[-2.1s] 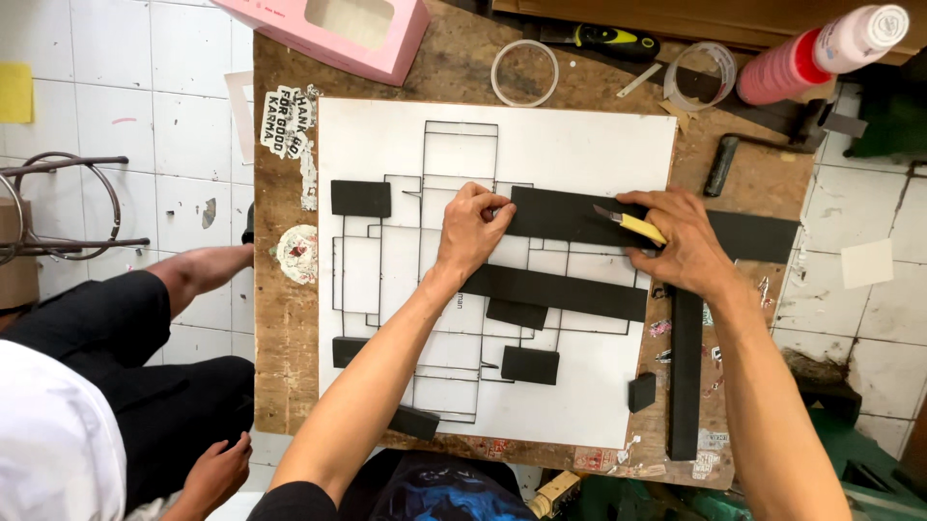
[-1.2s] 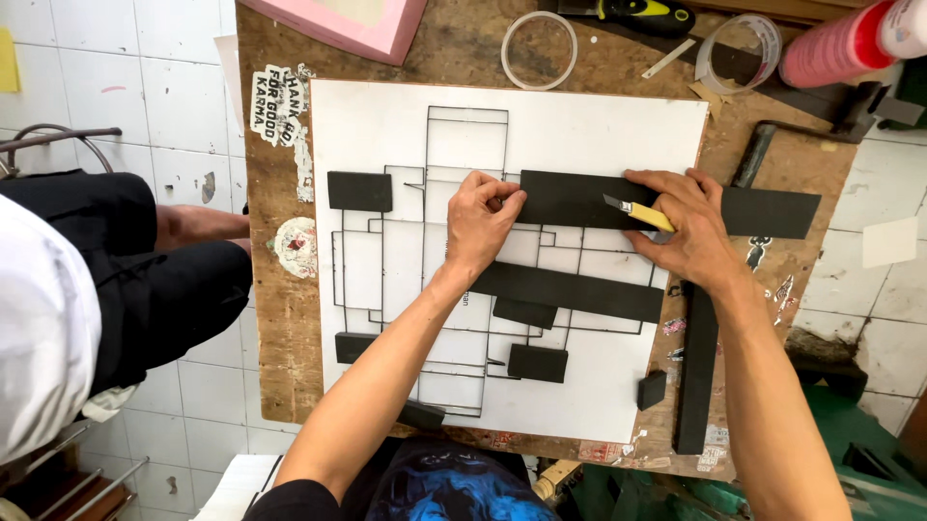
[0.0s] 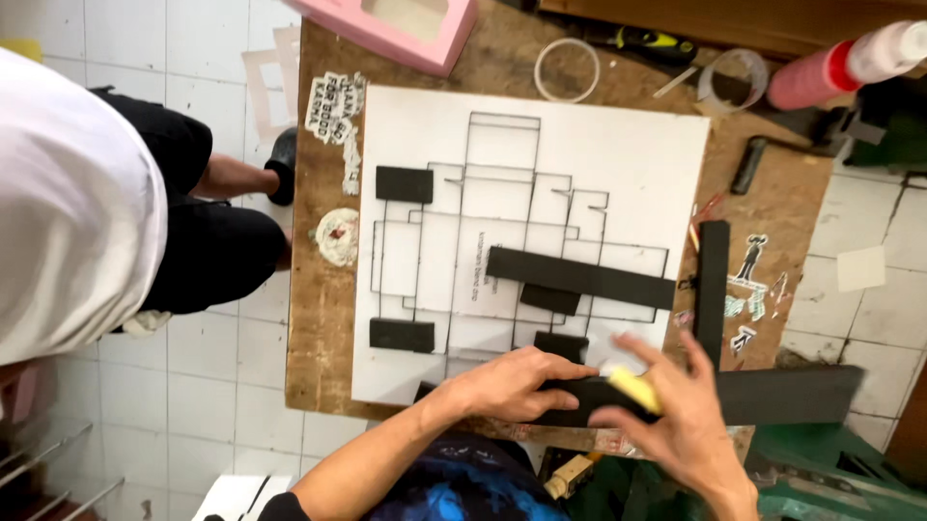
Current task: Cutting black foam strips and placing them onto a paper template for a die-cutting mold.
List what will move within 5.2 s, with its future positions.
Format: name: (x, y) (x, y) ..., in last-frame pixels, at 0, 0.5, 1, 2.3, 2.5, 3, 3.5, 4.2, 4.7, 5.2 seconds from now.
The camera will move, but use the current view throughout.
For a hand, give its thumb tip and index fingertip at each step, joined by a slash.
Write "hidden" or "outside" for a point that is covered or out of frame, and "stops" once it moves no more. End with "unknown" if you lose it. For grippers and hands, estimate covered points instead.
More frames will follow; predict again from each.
yellow utility knife: (632, 386) (627, 515) (529, 465) (665, 467) (680, 427) (671, 215) (641, 193) (642, 205) stops
wide long black foam strip: (695, 398) (597, 500) (504, 477) (635, 473) (665, 427) (721, 217) (691, 191) (681, 194) stops
left hand: (571, 396)/(592, 366) (382, 352)/(381, 323) (433, 410)/(443, 388) (553, 372)/(559, 358) (571, 368)/(571, 347) (537, 192)/(539, 187) (545, 183)/(546, 177) (551, 190)/(548, 188) stops
right hand: (612, 396)/(648, 355) (574, 485)/(599, 509) (483, 459)/(514, 491) (607, 452)/(643, 490) (639, 421)/(676, 451) (661, 238)/(702, 234) (629, 217)/(665, 208) (626, 223)/(662, 218) stops

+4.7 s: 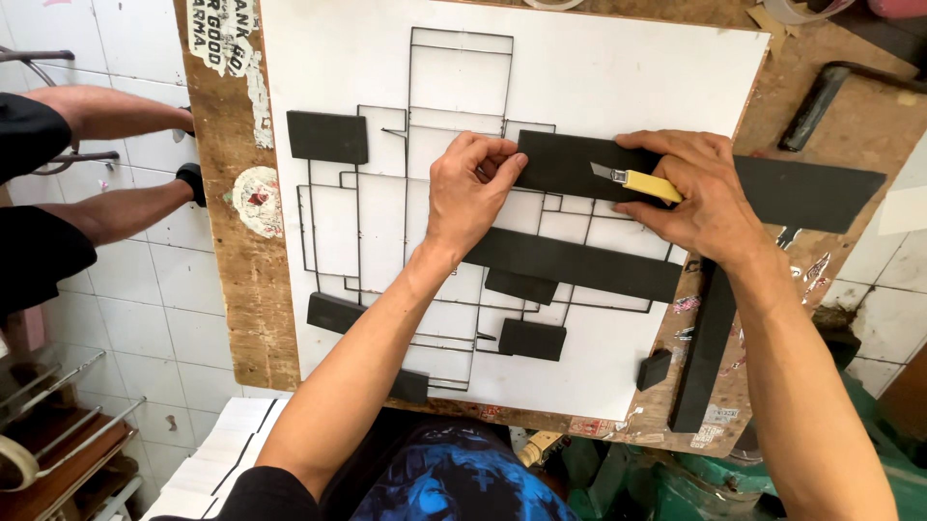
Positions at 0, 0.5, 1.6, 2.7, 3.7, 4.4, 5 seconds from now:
yellow utility knife: (642, 182) (647, 183) hidden (859, 217) (596, 206) (614, 180) (617, 173)
wide long black foam strip: (698, 178) (695, 175) (831, 242) (704, 177) (696, 174) stops
left hand: (520, 158)/(518, 152) (518, 162)/(516, 149) (634, 279)/(637, 245) (527, 168)/(526, 169) stops

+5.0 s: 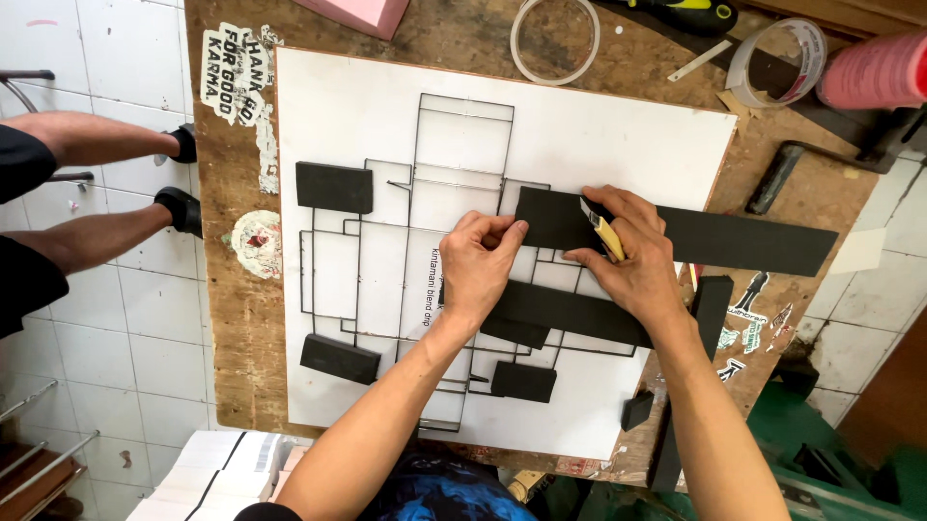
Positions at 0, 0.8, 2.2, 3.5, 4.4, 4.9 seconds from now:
yellow utility knife: (604, 232) (682, 222) (596, 240) outside (600, 363) (567, 443)
wide long black foam strip: (674, 233) (685, 239) (530, 310) (787, 358) (755, 354) (755, 354)
medium black foam strip: (550, 308) (550, 308) (550, 308) (550, 308) (537, 328) (469, 361)
left hand: (522, 225)/(516, 220) (493, 204)/(503, 214) (542, 202)/(537, 172) (442, 331)/(440, 314) (483, 316)/(506, 282) (480, 370)/(485, 325)
right hand: (563, 251)/(608, 260) (610, 237)/(659, 222) (519, 245)/(569, 242) (826, 334)/(863, 367) (572, 369)/(599, 389) (505, 418)/(530, 417)

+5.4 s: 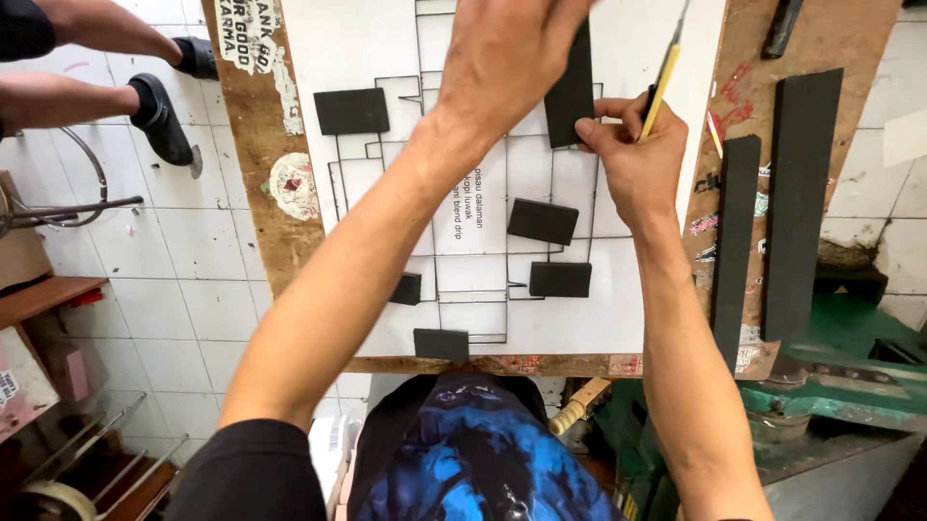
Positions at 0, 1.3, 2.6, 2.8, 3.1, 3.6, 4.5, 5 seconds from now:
yellow utility knife: (665, 72) (711, 55) (598, 277) (606, 181) (592, 105) (556, 47) (497, 43) (751, 407)
medium black foam strip: (568, 58) (556, 42) (498, 310) (519, 264) (514, 213) (513, 199) (509, 199) (549, 310)
left hand: (581, 14)/(561, 20) (547, 50)/(541, 45) (488, 323)/(487, 295) (511, 266)/(508, 252) (505, 172)/(510, 183) (504, 150)/(508, 174) (499, 130)/(481, 179) (578, 302)/(574, 271)
right hand: (578, 131)/(624, 147) (609, 78)/(660, 96) (525, 283)/(557, 310) (527, 207)/(567, 231) (519, 144)/(560, 162) (514, 101)/(536, 93) (506, 97)/(540, 79) (697, 417)/(685, 408)

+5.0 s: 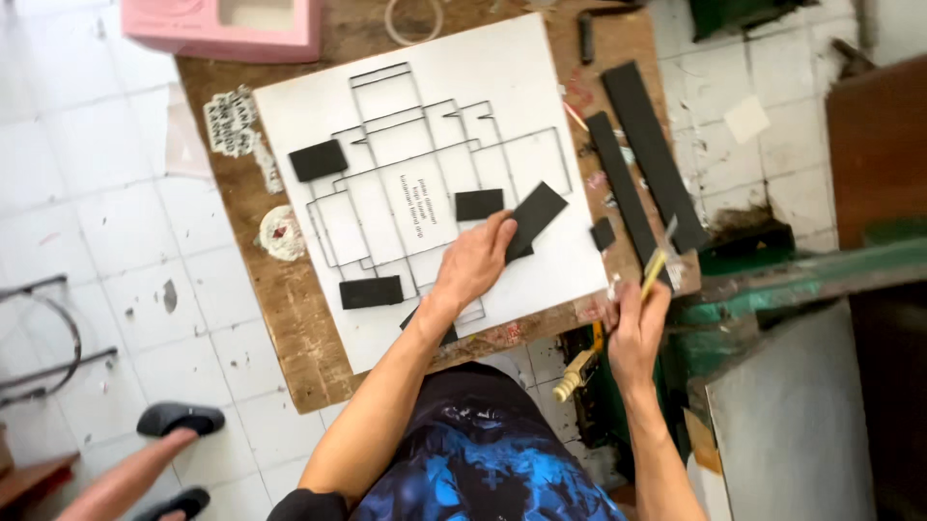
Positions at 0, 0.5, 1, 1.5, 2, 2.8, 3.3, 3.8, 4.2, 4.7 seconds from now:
yellow utility knife: (656, 262) outside outside outside (783, 519) (812, 518) (794, 434) (509, 144) (461, 95) (516, 149)
medium black foam strip: (500, 253) (682, 412) (732, 452) (739, 457) (736, 453) (718, 435) (577, 439) (449, 428) (427, 405) (442, 401)
small square black foam piece: hidden hidden hidden hidden hidden (769, 502) (719, 417) (471, 168) (440, 133) (436, 131)
left hand: (510, 222)/(506, 217) (706, 466)/(740, 426) (748, 502)/(753, 489) (752, 502)/(755, 493) (752, 500)/(750, 489) (741, 493)/(775, 491) (641, 466)/(661, 434) (509, 441)/(514, 400) (482, 411)/(493, 377) (499, 387)/(493, 360)
right hand: (626, 284)/(619, 287) outside outside outside outside outside (709, 427)/(748, 444) (456, 177)/(487, 174) (423, 136)/(451, 132) (464, 176)/(496, 175)

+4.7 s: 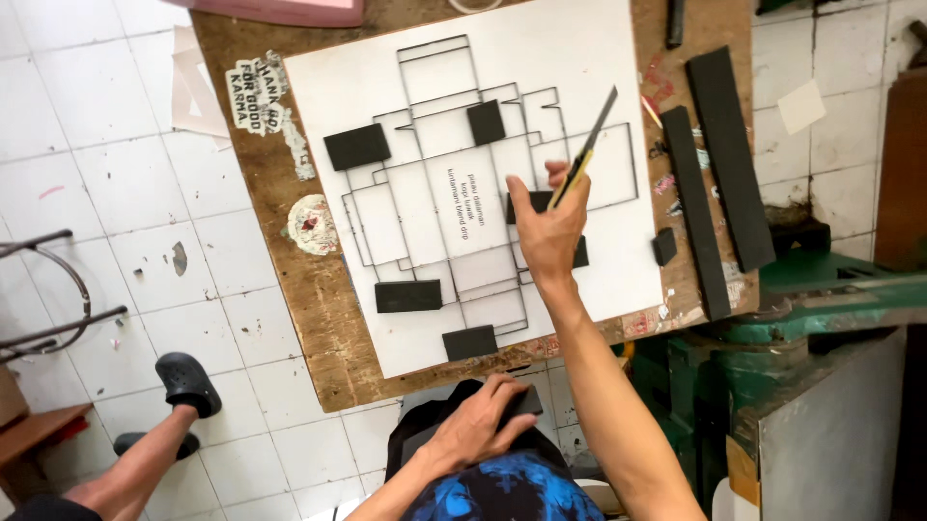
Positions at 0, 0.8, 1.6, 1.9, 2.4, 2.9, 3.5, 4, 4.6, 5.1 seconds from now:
yellow utility knife: (582, 156) outside outside outside (706, 426) (633, 374) (623, 363) (628, 360) (605, 368) (517, 291)
medium black foam strip: (471, 428) outside outside (780, 512) (449, 256) (420, 202) (417, 196) (378, 187) (372, 246) (466, 343)
left hand: (535, 420)/(527, 386) outside outside outside/(800, 496) (468, 234)/(440, 214) (431, 177)/(405, 154) (429, 173)/(402, 151) (398, 169)/(367, 136) (394, 231)/(353, 200) (471, 322)/(451, 313)
right hand: (516, 183)/(553, 184) outside outside outside (695, 460)/(720, 434) (624, 408)/(653, 376) (615, 398)/(645, 366) (616, 396)/(647, 366) (586, 389)/(612, 361) (488, 314)/(501, 307)

